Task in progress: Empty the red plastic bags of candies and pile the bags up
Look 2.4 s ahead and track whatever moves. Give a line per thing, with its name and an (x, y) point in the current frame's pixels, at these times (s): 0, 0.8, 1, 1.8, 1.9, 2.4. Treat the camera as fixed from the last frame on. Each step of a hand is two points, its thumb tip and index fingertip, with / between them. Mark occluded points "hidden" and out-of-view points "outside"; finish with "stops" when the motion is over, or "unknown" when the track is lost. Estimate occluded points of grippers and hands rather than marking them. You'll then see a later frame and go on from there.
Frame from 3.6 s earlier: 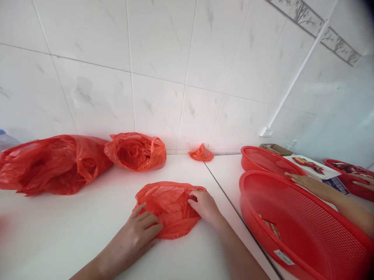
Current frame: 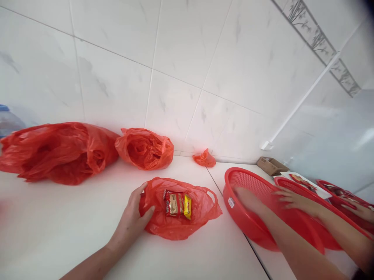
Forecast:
red plastic bag: (178, 208) (177, 209) (177, 210) (166, 211) (162, 212) (167, 235)
left hand: (151, 203)/(147, 184) (148, 204)/(141, 183) (145, 194)/(143, 194) (119, 162)/(132, 145) (107, 156)/(123, 154) (154, 195)/(159, 182)
right hand: (236, 186)/(235, 188) (206, 201)/(214, 196) (206, 194)/(212, 204) (224, 160)/(224, 157) (224, 161)/(224, 156) (205, 168)/(201, 169)

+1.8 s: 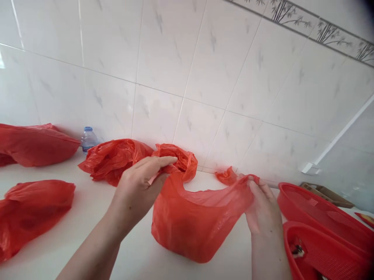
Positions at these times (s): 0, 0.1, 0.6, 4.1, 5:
red plastic bag: (196, 222) (193, 222) (198, 243) (213, 245) (119, 206)
left hand: (166, 172)/(175, 160) (160, 167)/(169, 166) (189, 203)/(193, 192) (228, 275)/(231, 254) (69, 220)/(87, 199)
right hand: (252, 180)/(252, 178) (252, 181)/(252, 176) (233, 186)/(228, 186) (214, 196)/(211, 197) (216, 197)/(214, 197)

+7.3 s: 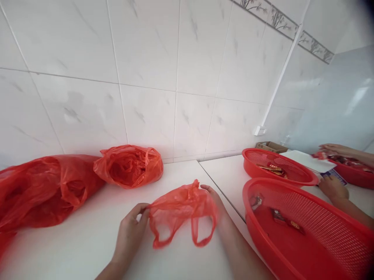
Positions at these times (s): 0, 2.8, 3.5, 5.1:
red plastic bag: (182, 210) (170, 233) (179, 232) (169, 224)
left hand: (149, 210)/(150, 211) (156, 241)/(172, 225) (156, 247)/(169, 231) (147, 220)/(144, 218)
right hand: (198, 189)/(198, 189) (191, 205)/(184, 209) (190, 200)/(187, 201) unknown

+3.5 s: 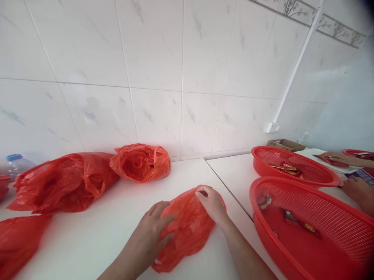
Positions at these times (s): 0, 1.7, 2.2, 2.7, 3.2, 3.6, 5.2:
red plastic bag: (187, 226) (179, 217) stops
bunch of dark and red wrapped candies: (300, 222) hidden hidden hidden (235, 187) (180, 218) (180, 218)
bunch of red and silver wrapped candies: (266, 201) (266, 201) (266, 201) (266, 201) hidden hidden (265, 179)
left hand: (165, 235)/(176, 221) (157, 211)/(154, 209) stops

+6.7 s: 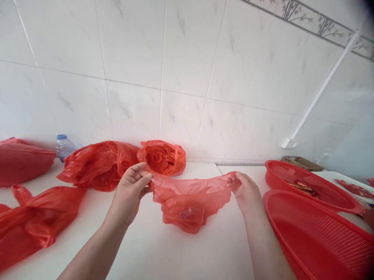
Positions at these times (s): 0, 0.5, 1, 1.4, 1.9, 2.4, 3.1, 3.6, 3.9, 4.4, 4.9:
red plastic bag: (188, 202) (191, 192) (192, 205) (200, 210) (204, 211) (201, 210) (201, 210) (201, 214) (207, 221) (116, 217) (54, 219)
left hand: (152, 173)/(147, 165) (165, 166)/(166, 150) (175, 175)/(172, 180) (193, 195)/(202, 185) (194, 197)/(203, 193) (189, 187)/(191, 191) (190, 194)/(192, 202) (201, 238)/(204, 248) (206, 233)/(210, 198) (102, 210)/(117, 205) (46, 241)/(56, 209)
right hand: (235, 173)/(234, 180) (235, 163)/(233, 161) (209, 175)/(205, 170) (201, 177)/(194, 188) (206, 176)/(194, 177) (206, 185)/(196, 192) (206, 180)/(200, 178) (207, 190)/(205, 189) (209, 189)/(206, 189) (207, 190)/(205, 190) (207, 191)/(204, 191)

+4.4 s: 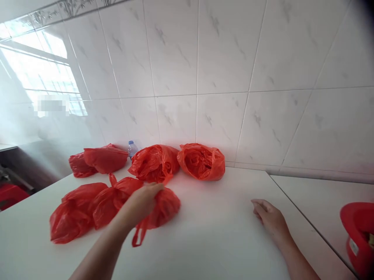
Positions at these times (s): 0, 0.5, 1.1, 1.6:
red plastic bag: (161, 208) (127, 199) (132, 193) (132, 193)
left hand: (152, 200)/(162, 198) (123, 213)/(127, 192) (212, 160)/(212, 154) (206, 166)/(206, 163)
right hand: (254, 204)/(252, 203) (255, 205)/(251, 204) (219, 187)/(229, 175) (222, 179)/(218, 178)

